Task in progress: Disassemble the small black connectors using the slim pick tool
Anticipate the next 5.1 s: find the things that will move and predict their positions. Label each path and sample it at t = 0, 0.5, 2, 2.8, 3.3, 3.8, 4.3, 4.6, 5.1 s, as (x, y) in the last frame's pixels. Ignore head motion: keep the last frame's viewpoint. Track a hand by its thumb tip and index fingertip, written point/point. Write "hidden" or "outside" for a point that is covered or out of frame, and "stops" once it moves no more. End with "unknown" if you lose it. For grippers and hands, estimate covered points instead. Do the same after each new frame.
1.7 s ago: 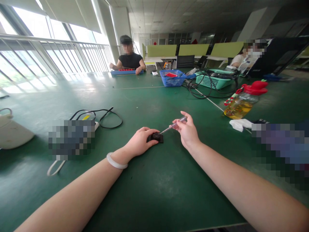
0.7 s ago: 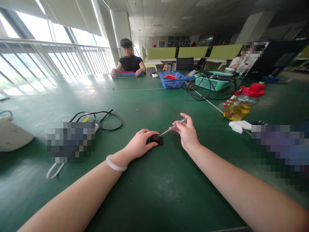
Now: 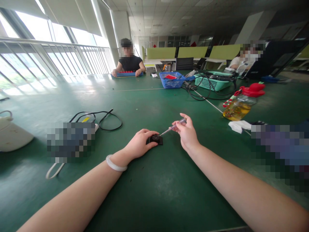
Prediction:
small black connector insert: (155, 137) (155, 137) (155, 137) (155, 131) (156, 128) stops
left hand: (161, 148)/(163, 139) (161, 148)/(163, 139) (161, 148)/(163, 138) (161, 148)/(159, 132) (161, 147)/(160, 129) (160, 149)/(162, 133) (160, 149)/(163, 139) stops
right hand: (179, 125)/(185, 119) (179, 126)/(184, 119) (176, 126)/(181, 121) (179, 124)/(186, 123) (181, 123)/(189, 122) (179, 126)/(184, 117) (171, 131)/(172, 120) (171, 131)/(173, 118) (173, 130)/(175, 118)

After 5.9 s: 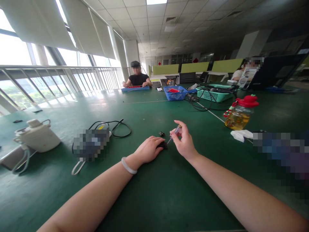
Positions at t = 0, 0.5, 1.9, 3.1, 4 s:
left hand: (167, 153)/(170, 145) (167, 153)/(171, 146) (161, 145)/(165, 141) (162, 144)/(167, 140) (162, 145)/(167, 143)
right hand: (175, 137)/(178, 126) (173, 141)/(176, 129) (182, 132)/(183, 129) unknown

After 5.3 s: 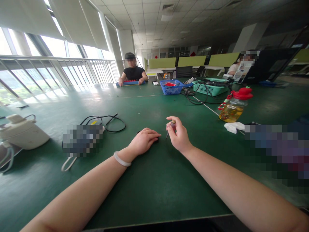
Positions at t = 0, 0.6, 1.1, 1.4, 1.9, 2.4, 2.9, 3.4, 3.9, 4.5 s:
small black connector insert: hidden (146, 129) (157, 134) (157, 135) (155, 135) stops
left hand: (160, 142)/(165, 139) (149, 136)/(151, 128) (161, 145)/(165, 133) (161, 144)/(165, 133) (161, 146)/(164, 134) (160, 146)/(162, 138) stops
right hand: (172, 130)/(170, 125) (172, 130)/(170, 125) (171, 130)/(170, 124) (172, 130)/(170, 125) (171, 130)/(169, 125) (172, 132)/(172, 131) (172, 133)/(171, 134) (174, 130)/(172, 130) (176, 127)/(174, 128) (176, 127)/(174, 127)

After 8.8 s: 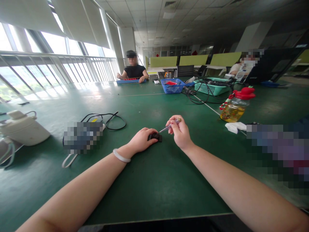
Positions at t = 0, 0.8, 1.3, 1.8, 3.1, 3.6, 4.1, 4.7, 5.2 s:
right hand: (176, 125)/(174, 126) (178, 120)/(179, 123) (177, 122)/(179, 125) (178, 123)/(178, 125) (177, 124)/(177, 124) (176, 125)/(177, 125) (175, 125)/(177, 125) (174, 125)/(176, 124) (170, 130)/(173, 121)

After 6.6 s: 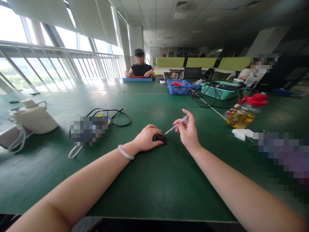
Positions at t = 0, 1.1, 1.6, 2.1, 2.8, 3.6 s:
right hand: (181, 125)/(186, 115) (183, 122)/(186, 116) (181, 123)/(184, 117) (181, 125)/(185, 121) (181, 126)/(184, 124) (183, 128)/(185, 126)

